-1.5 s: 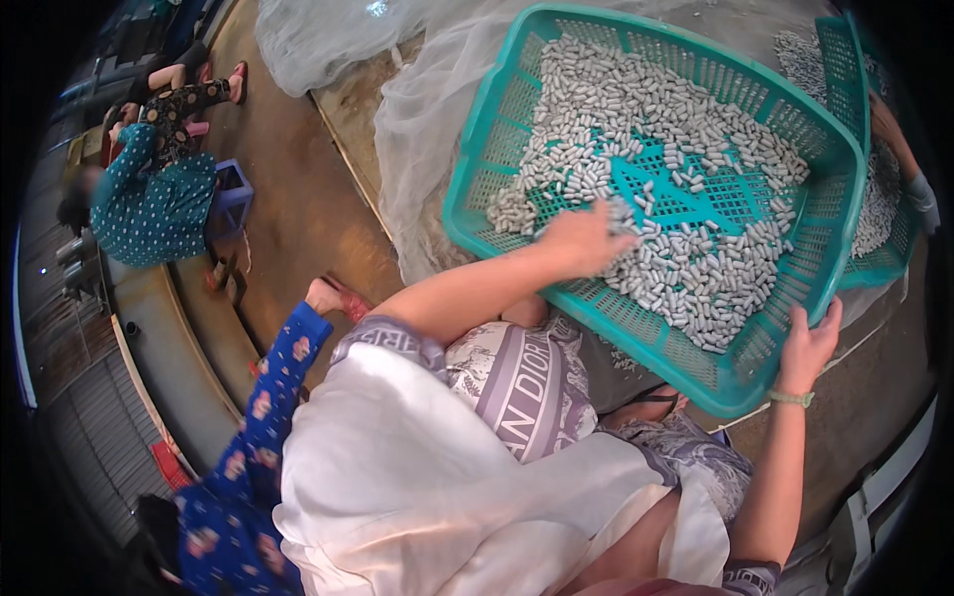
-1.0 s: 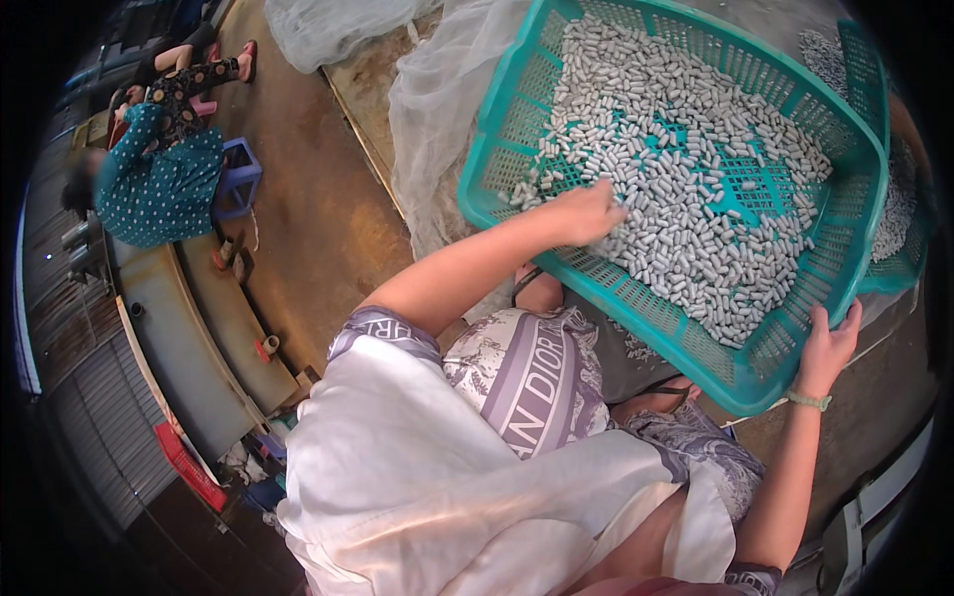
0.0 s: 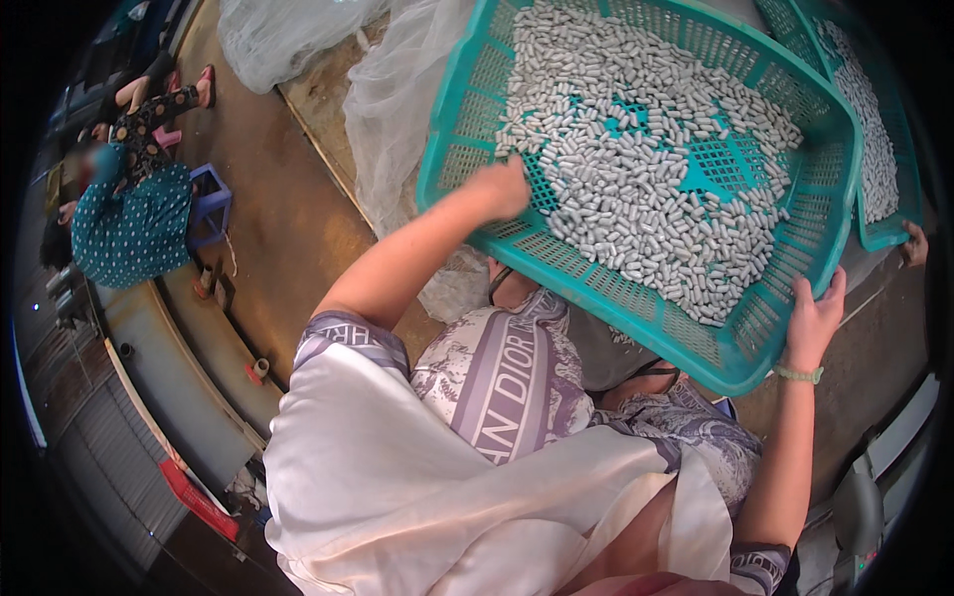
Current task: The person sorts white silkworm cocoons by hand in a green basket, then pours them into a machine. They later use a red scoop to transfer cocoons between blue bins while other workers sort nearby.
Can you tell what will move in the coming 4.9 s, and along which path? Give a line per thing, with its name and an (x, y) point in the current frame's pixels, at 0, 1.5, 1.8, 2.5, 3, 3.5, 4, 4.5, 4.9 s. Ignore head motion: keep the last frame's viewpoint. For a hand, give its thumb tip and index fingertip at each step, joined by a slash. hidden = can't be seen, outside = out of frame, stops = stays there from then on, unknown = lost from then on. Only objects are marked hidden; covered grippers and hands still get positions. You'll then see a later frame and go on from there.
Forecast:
green plastic basket: (644, 171) (667, 157) (673, 163) (667, 169) (651, 169) (645, 176) (646, 173) (659, 177) (660, 163)
pile of white cocoons: (641, 161) (661, 127) (668, 125) (653, 117) (637, 115) (633, 112) (632, 115) (644, 117) (647, 103)
left hand: (535, 182)/(525, 163) (680, 131)/(706, 110) (684, 269)/(719, 258) (682, 249)/(718, 253) (638, 247)/(676, 240) (632, 207)/(636, 203) (640, 242)/(647, 236) (669, 278)/(676, 275) (706, 260)/(707, 255)
right hand: (802, 275)/(815, 258) (809, 254)/(820, 233) (812, 259)/(824, 237) (810, 255)/(825, 234) (804, 256)/(818, 237) (800, 262)/(815, 243) (798, 257)/(811, 236) (804, 263)/(816, 243) (805, 256)/(819, 235)

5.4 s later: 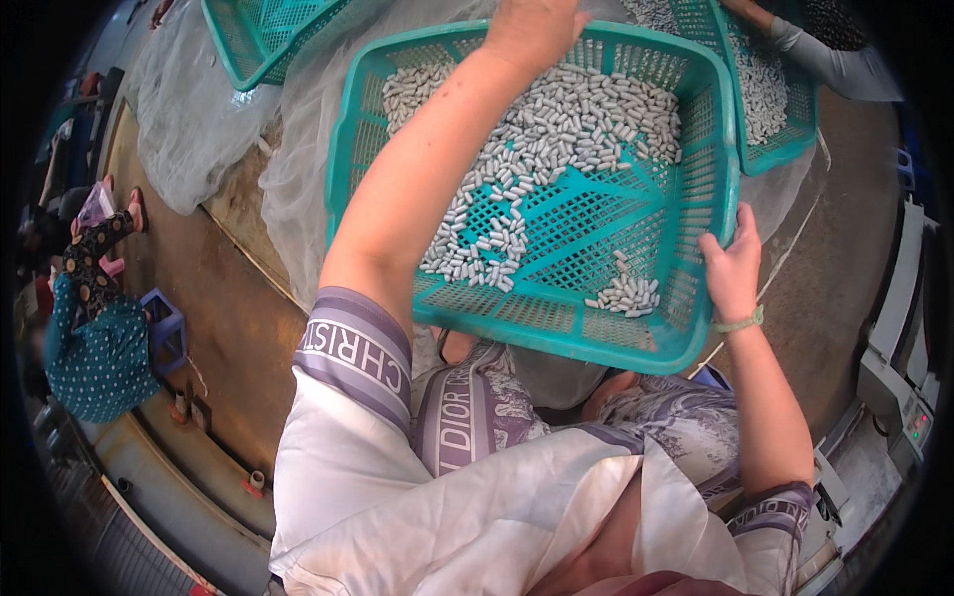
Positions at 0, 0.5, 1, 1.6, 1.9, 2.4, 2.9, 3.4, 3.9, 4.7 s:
green plastic basket: (534, 194) (542, 186) (530, 193) (508, 214) (493, 218) (502, 213) (500, 200) (508, 192) (515, 194) (507, 197)
pile of white cocoons: (529, 143) (512, 130) (498, 139) (481, 172) (501, 198) (508, 202) (500, 190) (518, 182) (523, 185) (513, 189)
left hand: (598, 35)/(597, 20) (610, 185)/(625, 144) (574, 221)/(596, 185) (548, 215)/(553, 165) (443, 120)/(413, 100) (487, 158)/(475, 119) (523, 169)/(526, 146) (477, 145)/(478, 122) (492, 155)/(501, 129) (489, 117)/(486, 112)
right hand: (706, 236)/(715, 208) (715, 229)/(725, 202) (707, 240)/(716, 208) (702, 255)/(714, 220) (691, 263)/(702, 229) (694, 267)/(704, 233) (695, 254)/(703, 222) (699, 247)/(708, 214) stops

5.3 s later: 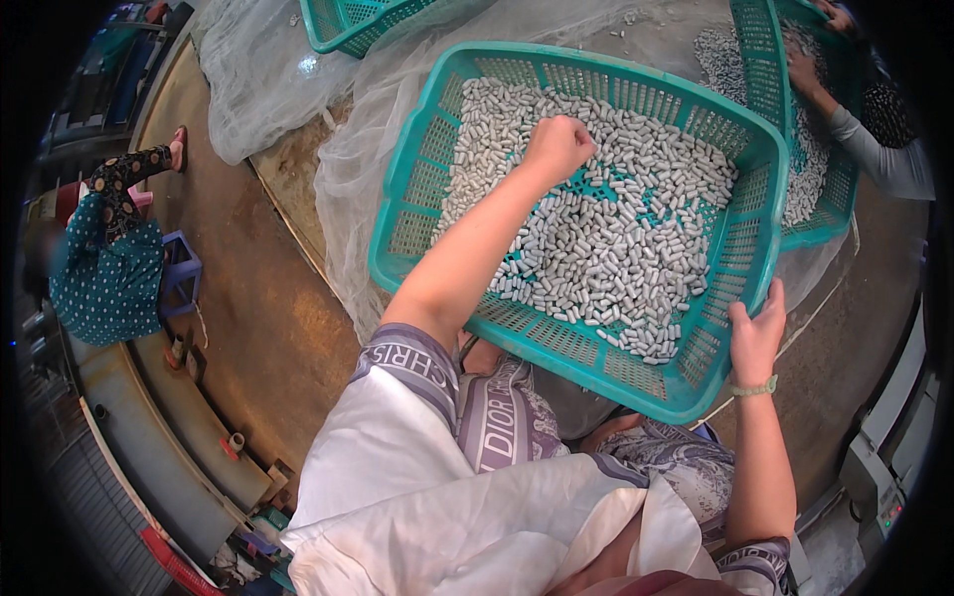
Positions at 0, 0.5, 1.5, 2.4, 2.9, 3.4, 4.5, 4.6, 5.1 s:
green plastic basket: (584, 221) (587, 220) (583, 219) (582, 222) (562, 229) (571, 226) stops
pile of white cocoons: (589, 216) (593, 215) (590, 215) (585, 216) (566, 223) (577, 221) stops
left hand: (593, 150)/(585, 144) (615, 48)/(612, 46) (600, 146)/(604, 143) (574, 181)/(574, 174) (607, 206)/(612, 202) (540, 137)/(537, 132) (575, 163)/(572, 155) (579, 161)/(576, 154) (599, 162)/(592, 155)

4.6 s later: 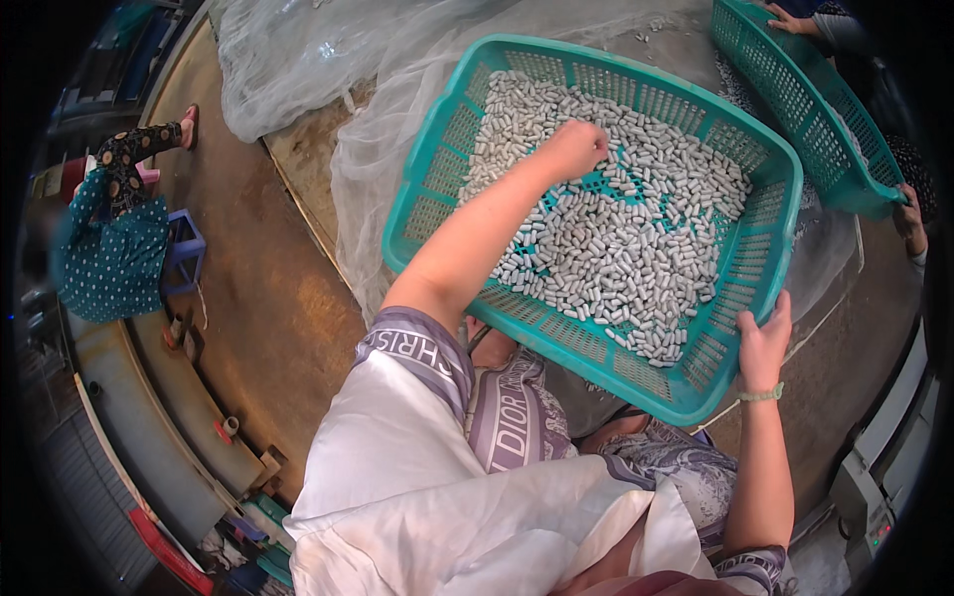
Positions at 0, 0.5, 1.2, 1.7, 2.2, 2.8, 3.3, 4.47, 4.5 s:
pile of white cocoons: (605, 216) (608, 215) (622, 220) (614, 213) (609, 208) (595, 212) (588, 213) (586, 223) (585, 221)
left hand: (606, 159)/(604, 152) (625, 162)/(619, 155) (669, 173)/(669, 170) (644, 263)/(653, 265) (571, 247)/(570, 255) (520, 249)/(514, 253) (522, 271)/(514, 256) (538, 250)/(515, 217) (522, 236)/(500, 206)

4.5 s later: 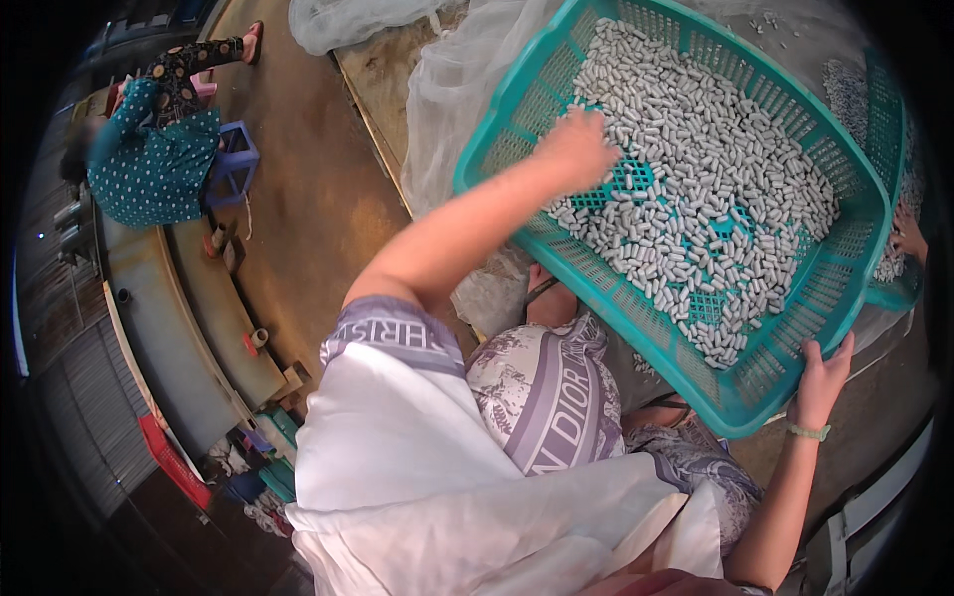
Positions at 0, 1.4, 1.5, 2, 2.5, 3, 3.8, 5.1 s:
green plastic basket: (680, 204) (691, 209) (692, 207) (695, 208) (716, 195) (750, 189) (822, 234) hidden
pile of white cocoons: (680, 189) (705, 194) (705, 193) (716, 197) (738, 190) (751, 167) (810, 251) (125, 519)
left hand: (612, 188)/(593, 152) (616, 209)/(607, 205) (602, 181)/(594, 175) (663, 229)/(691, 213) (760, 161)/(789, 144) (574, 97)/(558, 78) (672, 104)/(657, 88) (64, 245)/(66, 216)
right hand: (808, 341)/(826, 317) (814, 335)/(829, 314) (814, 334)/(829, 313) (816, 328)/(830, 309) (827, 328)/(842, 307) (843, 318)/(854, 308) (875, 357)/(881, 353) unknown

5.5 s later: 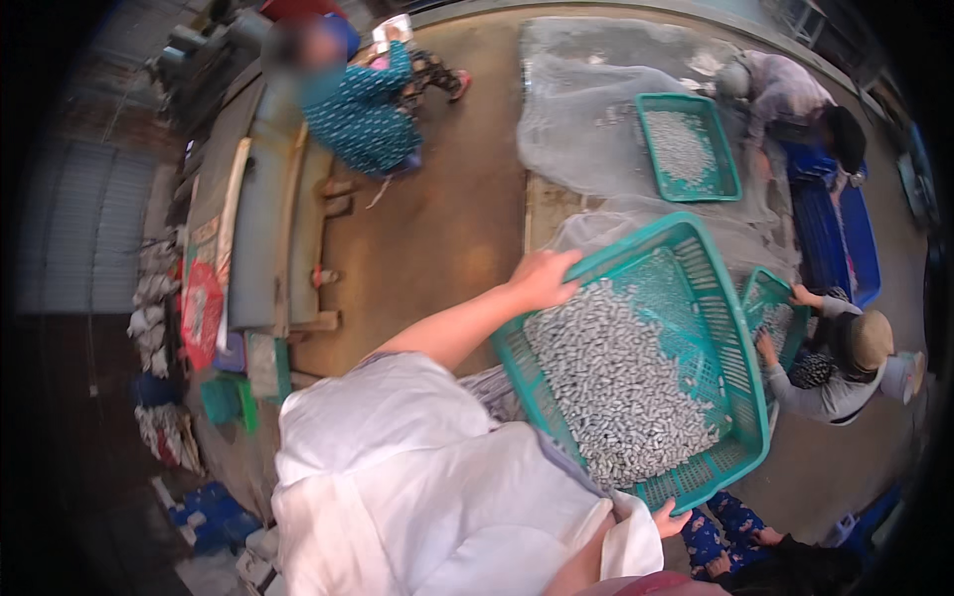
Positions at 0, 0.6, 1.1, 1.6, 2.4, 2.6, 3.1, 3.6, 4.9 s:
green plastic basket: (632, 365) (677, 440) (847, 346) (877, 429) (805, 521) (836, 472) (813, 548) (796, 568) (855, 513)
pile of white cocoons: (614, 387) (657, 458) (844, 350) (877, 429) (800, 524) (831, 475) (804, 554) (785, 572) (849, 516)
left hand: (578, 282)/(576, 266) (665, 364)/(668, 342) (845, 297)/(844, 290) (893, 388)/(892, 385) (837, 473)/(838, 470) (869, 418)/(869, 413) (859, 482)/(858, 480) (845, 510)/(847, 505) (897, 432)/(894, 433)
right hand: (678, 499)/(689, 501) (685, 549)/(696, 550) (841, 417)/(841, 418) (854, 506)/(850, 512) (757, 593)/(755, 595) (786, 570)/(783, 574) outside outside outside/(797, 587)

